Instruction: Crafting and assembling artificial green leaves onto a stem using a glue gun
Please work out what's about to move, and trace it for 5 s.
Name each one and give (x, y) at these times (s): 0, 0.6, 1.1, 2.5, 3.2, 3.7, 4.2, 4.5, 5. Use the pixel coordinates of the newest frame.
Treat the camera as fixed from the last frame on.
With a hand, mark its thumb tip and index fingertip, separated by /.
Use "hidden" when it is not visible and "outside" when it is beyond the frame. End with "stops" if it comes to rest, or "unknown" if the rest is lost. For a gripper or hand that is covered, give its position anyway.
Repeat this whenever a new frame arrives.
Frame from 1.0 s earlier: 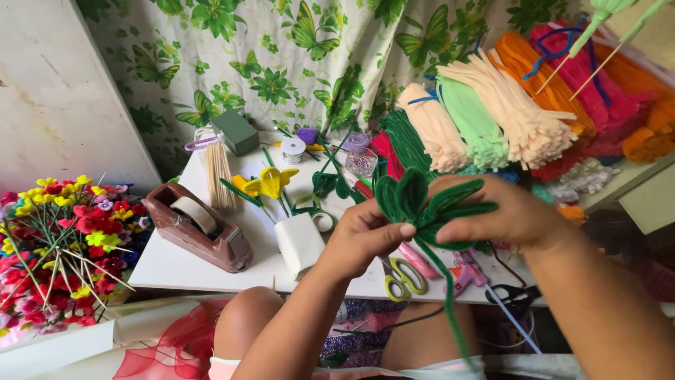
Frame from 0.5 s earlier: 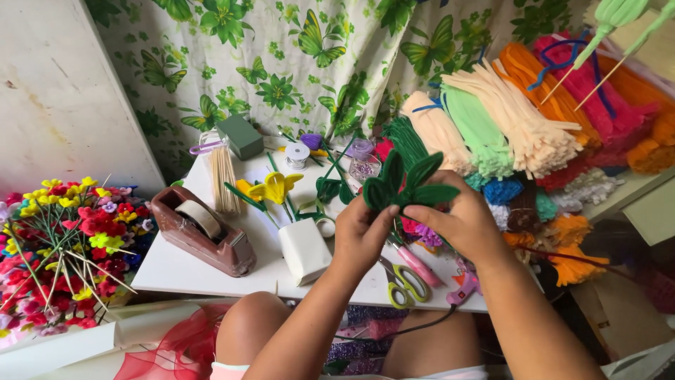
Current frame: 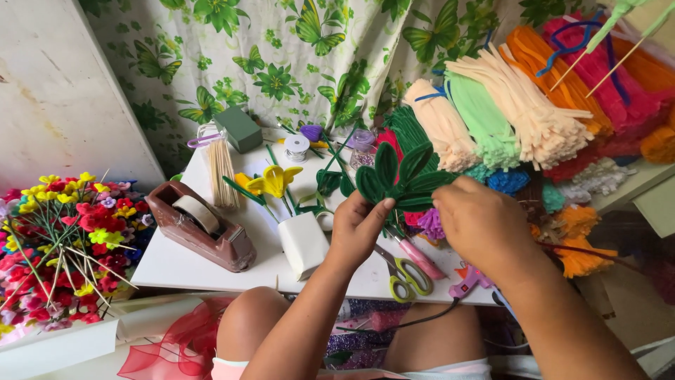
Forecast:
green pipe-cleaner leaf sprig: (401, 184) (422, 224) (443, 226) (428, 200) (476, 284) (456, 263) (441, 247) (427, 246) (444, 232)
left hand: (388, 200)/(389, 201) (405, 244)/(404, 235) (419, 244)/(416, 243) (410, 232)/(408, 232) (437, 285)/(438, 288) (428, 267)/(426, 266) (416, 256)/(416, 260) (412, 252)/(412, 255) (418, 252)/(414, 257)
right hand: (438, 207)/(439, 205) (434, 238)/(427, 230) (442, 258)/(437, 253) (431, 235)/(438, 236) (447, 251)/(450, 254) (423, 251)/(434, 250) (446, 232)/(450, 232) (429, 232)/(434, 229) (448, 249)/(454, 260)

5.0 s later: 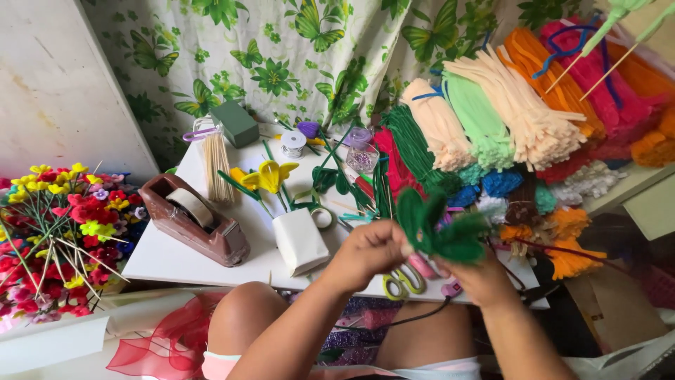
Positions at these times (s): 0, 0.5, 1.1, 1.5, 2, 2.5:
green pipe-cleaner leaf sprig: (437, 230) (442, 222) (448, 212) (475, 278) (451, 175) (469, 215)
left hand: (411, 249)/(407, 254) (405, 236)/(405, 241) (421, 238)/(413, 238) (423, 276)/(425, 276) (418, 208)/(423, 211) (441, 243)/(443, 252)
right hand: (440, 247)/(447, 259) (411, 240)/(419, 242) (438, 239)/(434, 240) (431, 248)/(443, 243) (437, 237)/(430, 230) (465, 219)/(462, 213)

